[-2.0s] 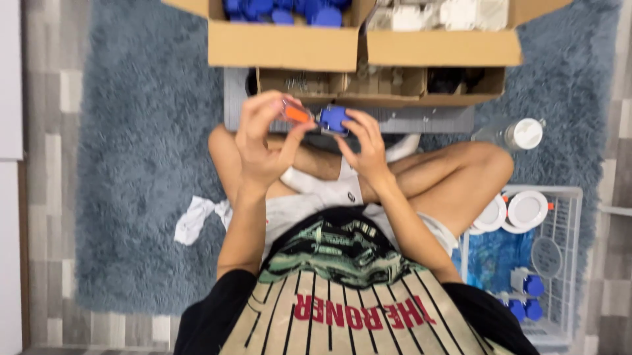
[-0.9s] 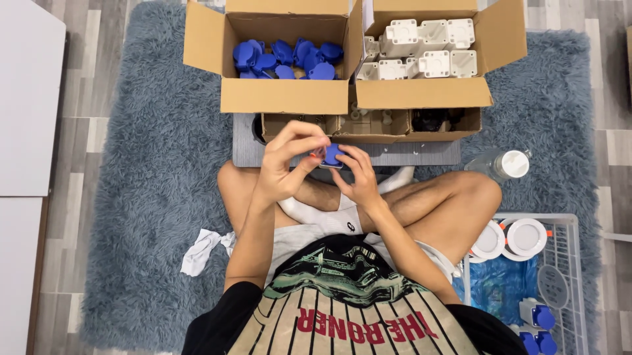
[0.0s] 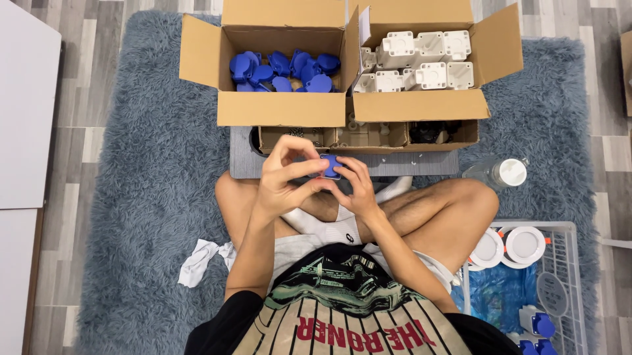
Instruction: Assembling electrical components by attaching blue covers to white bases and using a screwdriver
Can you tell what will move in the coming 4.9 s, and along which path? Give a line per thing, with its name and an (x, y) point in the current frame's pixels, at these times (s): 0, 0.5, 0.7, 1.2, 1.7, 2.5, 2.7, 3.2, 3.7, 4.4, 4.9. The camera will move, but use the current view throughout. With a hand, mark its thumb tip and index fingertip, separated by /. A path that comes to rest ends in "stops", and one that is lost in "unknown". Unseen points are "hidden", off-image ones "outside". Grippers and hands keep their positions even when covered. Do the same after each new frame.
left hand: (330, 182)/(329, 164) (325, 183)/(330, 165) (322, 181)/(330, 165) (324, 180)/(328, 161) (328, 180)/(325, 156) (310, 171)/(325, 157) (329, 187)/(322, 157) (331, 189)/(325, 157) (328, 180)/(321, 154) (321, 172)/(322, 150) (320, 171)/(323, 151)

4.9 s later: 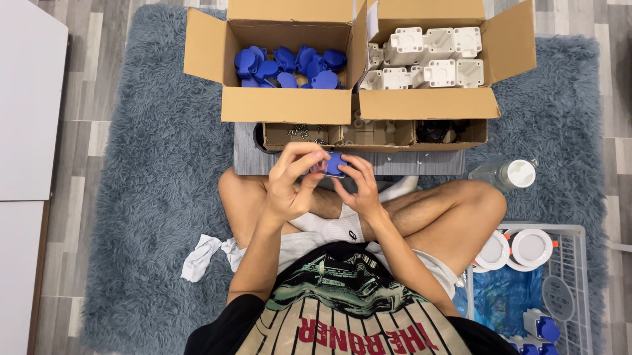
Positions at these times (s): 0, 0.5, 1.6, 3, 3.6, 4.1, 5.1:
orange-handled screwdriver: (318, 165) (319, 164) (319, 169) (324, 168) (320, 164) (314, 158) (244, 146)
left hand: (324, 173)/(327, 153) (317, 171)/(328, 151) (334, 177)/(328, 153) (327, 175)/(335, 157) (316, 166)/(331, 148) (324, 166)/(320, 138) (259, 147)/(201, 135)

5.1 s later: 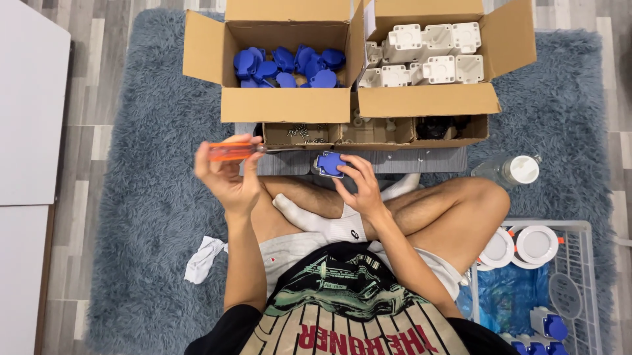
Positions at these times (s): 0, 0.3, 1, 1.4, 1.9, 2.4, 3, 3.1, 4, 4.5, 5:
orange-handled screwdriver: (242, 150) (231, 147) (258, 144) (231, 146) (215, 153) (216, 155) (216, 164) (219, 164) (230, 164) (227, 166) (234, 165)
small metal screw: hidden hidden hidden hidden (298, 141) (307, 139) (318, 145) (323, 148) (334, 154) (334, 154) (316, 167)
left hand: (257, 150)/(199, 140) (245, 144)/(185, 142) (272, 145)/(227, 136) (243, 145)/(186, 142) (221, 150)/(159, 155) (219, 154)/(158, 163) (214, 162)/(154, 173) (217, 164)/(155, 174) (235, 162)/(171, 166) (225, 166)/(164, 173) (248, 164)/(184, 155)
right hand: (334, 177)/(337, 166) (333, 177)/(337, 166) (334, 177)/(337, 166) (333, 177)/(336, 166) (334, 170)/(335, 162) (311, 141)/(305, 132) (324, 147)/(323, 140) (328, 149)/(328, 144) (340, 154)/(343, 148) (341, 165)/(346, 132) (340, 176)/(326, 168)

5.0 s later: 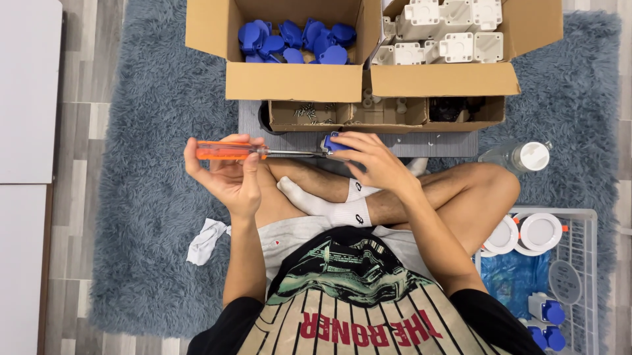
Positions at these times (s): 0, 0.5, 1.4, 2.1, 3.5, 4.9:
orange-handled screwdriver: (240, 151) (257, 146) (308, 147) (323, 147) (336, 156) (335, 158)
left hand: (254, 150)/(187, 139) (274, 148)/(213, 132) (319, 159)/(291, 132) (344, 163)/(324, 132) (350, 170)/(349, 145) (351, 173)/(349, 148)
right hand: (346, 164)/(333, 155) (332, 162)/(338, 137) stops

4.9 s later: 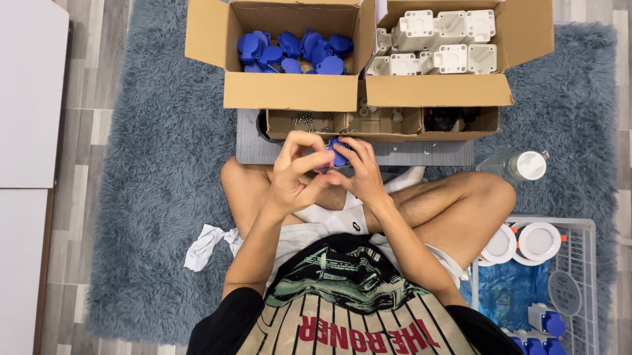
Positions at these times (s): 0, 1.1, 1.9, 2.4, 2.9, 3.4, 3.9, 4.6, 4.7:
left hand: (338, 179)/(336, 154) (337, 175)/(336, 152) (324, 167)/(336, 147) (322, 167)/(334, 146) (322, 165)/(329, 143) (316, 165)/(328, 144) (318, 166)/(330, 145) (334, 174)/(331, 143) (334, 173)/(331, 143)

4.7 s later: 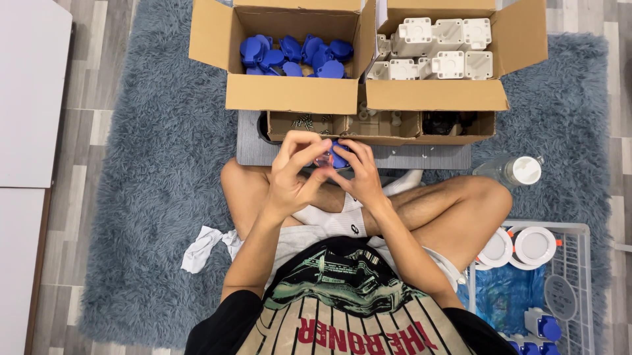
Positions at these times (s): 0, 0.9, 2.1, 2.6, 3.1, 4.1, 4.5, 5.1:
left hand: (334, 172)/(332, 142) (336, 167)/(333, 143) (316, 159)/(331, 135) (316, 158)/(330, 138) (315, 162)/(329, 139) (332, 171)/(329, 140) (321, 162)/(327, 138) (317, 158)/(328, 137)

